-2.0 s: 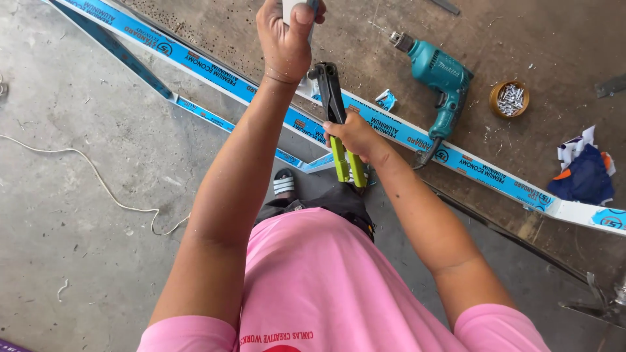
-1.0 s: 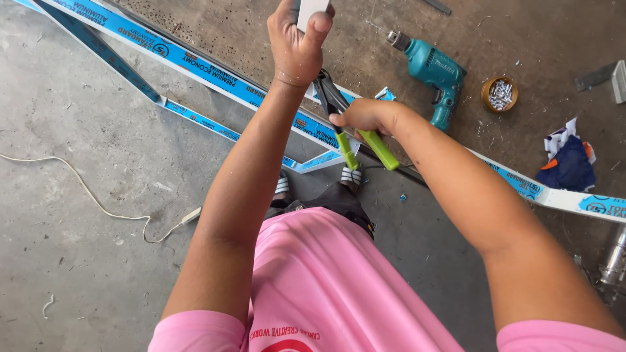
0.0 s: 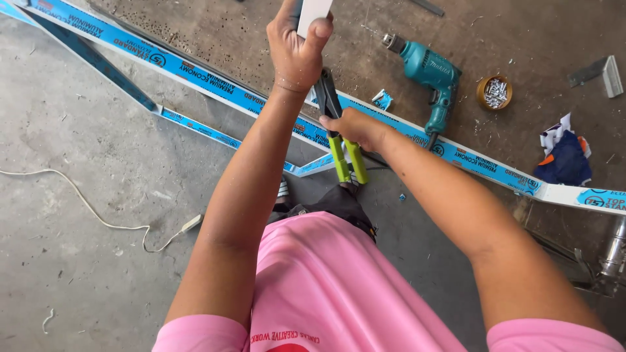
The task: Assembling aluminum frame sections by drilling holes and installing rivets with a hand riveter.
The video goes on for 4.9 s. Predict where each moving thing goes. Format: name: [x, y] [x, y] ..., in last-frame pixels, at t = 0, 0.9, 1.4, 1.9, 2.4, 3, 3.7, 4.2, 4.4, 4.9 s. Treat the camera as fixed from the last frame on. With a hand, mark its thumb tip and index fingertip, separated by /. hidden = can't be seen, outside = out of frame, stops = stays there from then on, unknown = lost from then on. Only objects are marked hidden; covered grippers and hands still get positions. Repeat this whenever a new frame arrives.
hand riveter with lime green handles: [337, 125] [332, 120] [336, 123] [353, 121] [540, 200] [496, 128] stops
aluminum frame section with blue film: [314, 16] [312, 16] [313, 6] [314, 11] outside [282, 27] [282, 36] [285, 33] stops
small aluminum blind rivet: hidden hidden hidden hidden hidden hidden hidden [497, 88] [484, 91] [478, 97]
left hand: [320, 23]/[322, 21] [320, 24]/[320, 21] [320, 27]/[322, 7] [321, 25]/[323, 14] [297, 32]/[311, 15] [256, 35]/[278, 15] [258, 26]/[273, 20] [263, 20]/[276, 18] stops
right hand: [318, 118]/[328, 129] [309, 124]/[328, 133] [315, 112]/[327, 129] [336, 128]/[351, 139] [541, 220]/[503, 181] [469, 128]/[478, 117] [487, 95]/[486, 94] [497, 91]/[496, 87] [487, 95]/[483, 92] [481, 98]/[477, 96]

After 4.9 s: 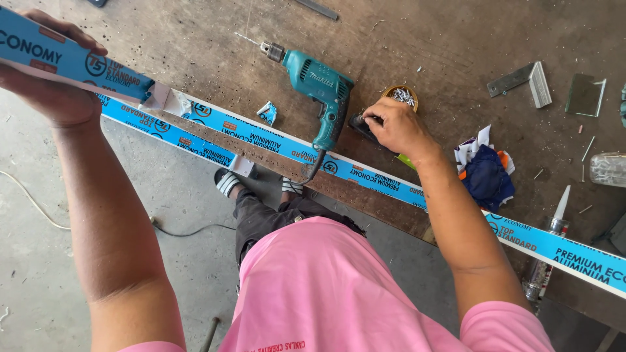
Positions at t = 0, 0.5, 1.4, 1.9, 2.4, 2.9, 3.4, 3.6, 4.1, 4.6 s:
hand riveter with lime green handles: [383, 144] [392, 150] [429, 163] stops
teal Makita electric drill: [321, 84] [321, 84] [321, 84] [321, 84] [321, 84] [325, 88] [316, 87] [250, 84] [159, 102] [161, 98]
aluminum frame section with blue film: [64, 59] [63, 60] [50, 62] [27, 37] [0, 30] [30, 29] [7, 15] outside [41, 45] [45, 41]
small aluminum blind rivet: [364, 117] [401, 109] [467, 94] [467, 94] [467, 94] [467, 94] hidden hidden hidden hidden
left hand: [2, 48]/[63, 46] outside/[58, 49] outside/[76, 44] [17, 73]/[83, 43] outside/[61, 43] [23, 65]/[57, 1] outside/[64, 41] outside/[58, 44] [17, 60]/[87, 55] [16, 55]/[92, 55]
right hand: [367, 118]/[364, 116] [370, 147]/[366, 115] [345, 116]/[358, 117] [168, 162]/[163, 123] [189, 149]/[192, 126] [327, 119]/[339, 124] [319, 122]/[310, 105] [251, 124]/[258, 73] [154, 137]/[148, 72] [157, 132]/[150, 70]

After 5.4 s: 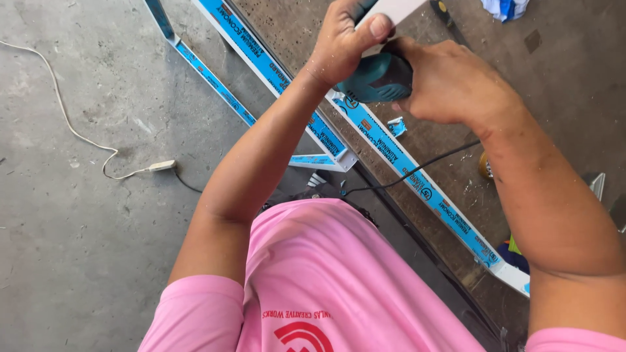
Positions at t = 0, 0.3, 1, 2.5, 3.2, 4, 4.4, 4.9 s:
hand riveter with lime green handles: [514, 244] [514, 244] [514, 244] [514, 244] [514, 244] [514, 244] [514, 244] [543, 210]
teal Makita electric drill: [377, 78] [384, 74] [382, 76] [380, 83] [379, 88] [371, 92] [481, 114] [462, 128]
aluminum frame section with blue film: [391, 12] [393, 9] [393, 9] [389, 7] [388, 6] [375, 4] outside [350, 1]
left hand: [384, 24]/[383, 28] [383, 23]/[382, 27] [385, 21]/[382, 26] [384, 20]/[389, 21] [382, 20]/[388, 24] [381, 27]/[388, 12] [361, 26]/[377, 18] [331, 10]/[355, 16]
right hand: [399, 107]/[394, 57] [398, 105]/[390, 47] [389, 110]/[392, 53] [388, 115]/[390, 62] [388, 120]/[388, 64] [396, 122]/[392, 66] [488, 123]/[477, 131] [504, 191]/[541, 197]

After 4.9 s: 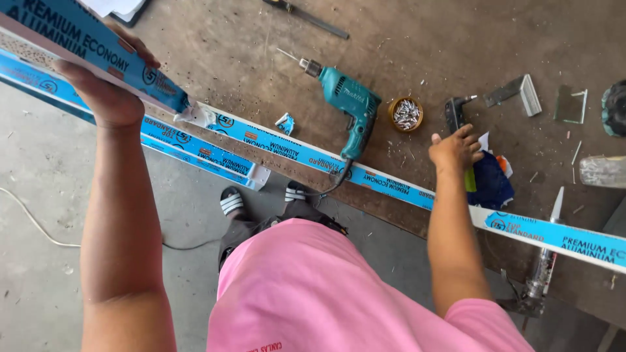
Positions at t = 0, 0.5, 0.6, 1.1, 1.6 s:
hand riveter with lime green handles: [460, 142] [498, 158] [485, 156] [310, 193] [271, 200]
aluminum frame section with blue film: [98, 51] [102, 42] [109, 39] [105, 41] [115, 40]
small aluminum blind rivet: [473, 97] [485, 86] [466, 96] [381, 138] [324, 114]
left hand: [63, 70]/[132, 57] [72, 57]/[133, 48] [77, 48]/[139, 43] [78, 61]/[148, 49] [91, 51]/[145, 33]
right hand: [435, 134]/[473, 125] [489, 149]/[499, 157] [467, 155]/[476, 156] [330, 185]/[324, 163] [339, 179]/[296, 164]

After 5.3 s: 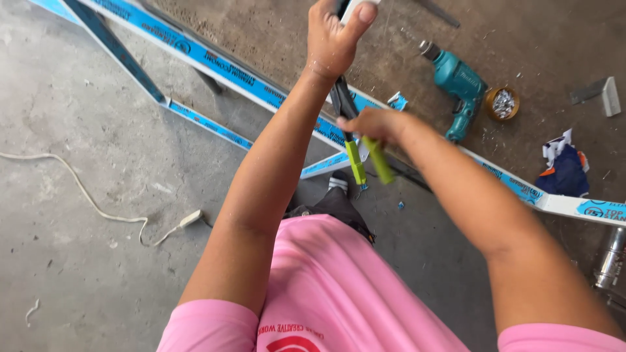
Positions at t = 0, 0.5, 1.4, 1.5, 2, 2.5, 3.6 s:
hand riveter with lime green handles: [354, 129] [371, 118] outside outside outside outside outside
aluminum frame section with blue film: [358, 8] [360, 7] [315, 4] [313, 6] [320, 24] [308, 34] [295, 44]
small aluminum blind rivet: hidden hidden hidden hidden hidden [515, 99] [552, 82]
left hand: [367, 6]/[360, 7] [368, 8]/[358, 12] [292, 9]/outside [288, 13]/outside [303, 21]/[314, 7] [294, 18]/[300, 11] [285, 25]/[289, 18]
right hand: [335, 123]/[354, 134] [343, 132]/[354, 140] [563, 160]/[549, 164] [548, 137]/[566, 136] [530, 113]/[540, 106] [517, 94]/[516, 91] [556, 78]/[559, 73]

